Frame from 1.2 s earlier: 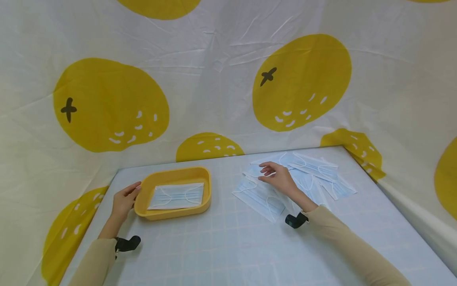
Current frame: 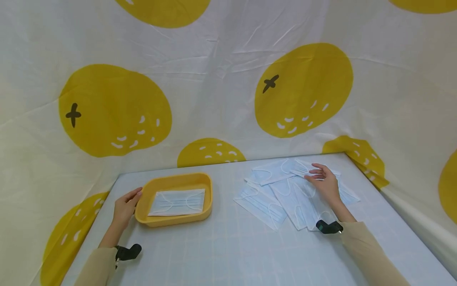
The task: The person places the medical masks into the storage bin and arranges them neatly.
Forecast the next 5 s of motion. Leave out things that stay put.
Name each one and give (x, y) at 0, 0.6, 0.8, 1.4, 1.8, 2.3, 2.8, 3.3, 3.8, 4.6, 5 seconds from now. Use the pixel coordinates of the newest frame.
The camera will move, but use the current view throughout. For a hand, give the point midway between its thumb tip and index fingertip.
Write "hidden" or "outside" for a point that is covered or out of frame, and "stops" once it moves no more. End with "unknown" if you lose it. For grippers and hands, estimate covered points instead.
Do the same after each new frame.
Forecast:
right hand: (310, 171) (330, 169) (336, 169) (343, 170) (342, 170) (339, 174) (338, 175) (339, 174) (339, 171) stops

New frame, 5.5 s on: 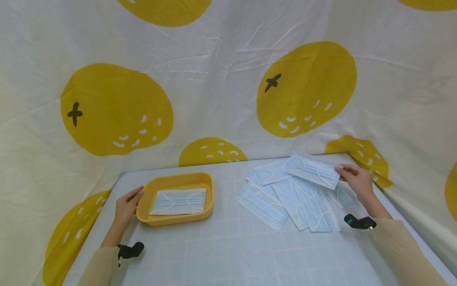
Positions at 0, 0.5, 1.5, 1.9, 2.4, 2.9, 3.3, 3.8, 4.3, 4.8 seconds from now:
light blue medical mask: (313, 170) (308, 172) (287, 178) (275, 180) (262, 180) (253, 181) (247, 184) (236, 187) (225, 188) (211, 189)
right hand: (341, 167) (335, 168) (312, 174) (299, 174) (285, 174) (276, 174) (270, 176) (258, 177) (246, 179) (233, 180)

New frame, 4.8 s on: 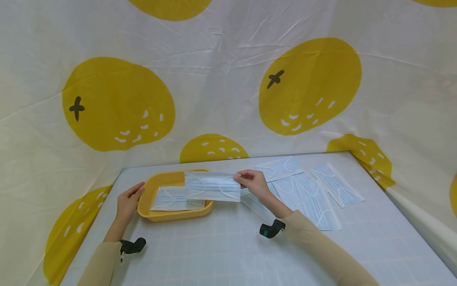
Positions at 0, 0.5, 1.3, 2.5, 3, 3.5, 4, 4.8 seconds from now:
light blue medical mask: (212, 186) (202, 186) (193, 185) (178, 191) (178, 195) (178, 197) (181, 198) (182, 198)
right hand: (234, 177) (224, 177) (213, 173) (193, 181) (193, 184) (195, 184) (195, 185) (190, 183)

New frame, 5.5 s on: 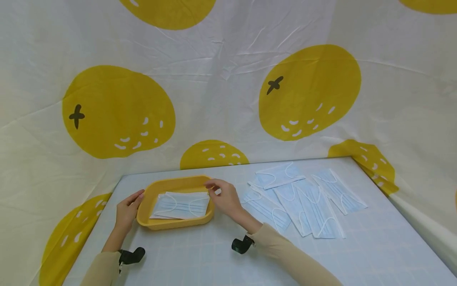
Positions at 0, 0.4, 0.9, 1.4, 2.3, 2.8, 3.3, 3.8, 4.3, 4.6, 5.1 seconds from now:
right hand: (205, 189) (223, 187) (248, 182) (268, 182) (299, 178) (302, 180) (303, 188) (303, 191) (304, 193) (306, 194) (310, 192)

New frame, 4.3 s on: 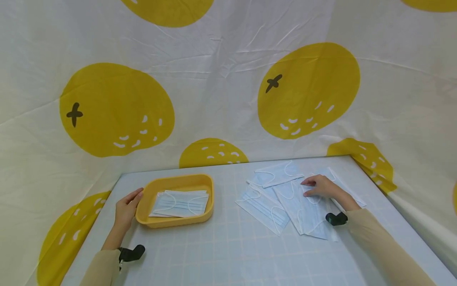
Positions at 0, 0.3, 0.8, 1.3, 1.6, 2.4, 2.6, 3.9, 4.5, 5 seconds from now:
light blue medical mask: (316, 211) (316, 212) (317, 213) (319, 215) (319, 216) (309, 214) (304, 215) (267, 213) (250, 211) (238, 207)
right hand: (303, 191) (305, 192) (309, 191) (312, 189) (314, 188) (310, 185) (306, 186) (275, 185) (263, 185) (253, 185)

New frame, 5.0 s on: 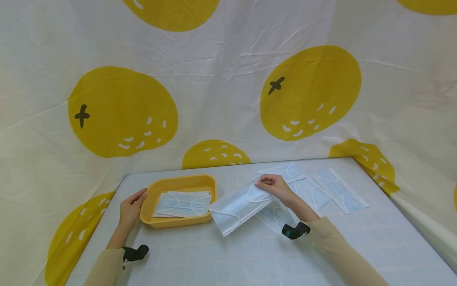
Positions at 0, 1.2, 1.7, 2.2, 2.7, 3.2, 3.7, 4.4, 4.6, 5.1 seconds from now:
light blue medical mask: (241, 207) (208, 198) (202, 196) (193, 194) (185, 196) (181, 196) (179, 197) (179, 200) stops
right hand: (256, 185) (226, 181) (221, 181) (210, 182) (205, 183) (198, 182) (195, 183) (195, 187) stops

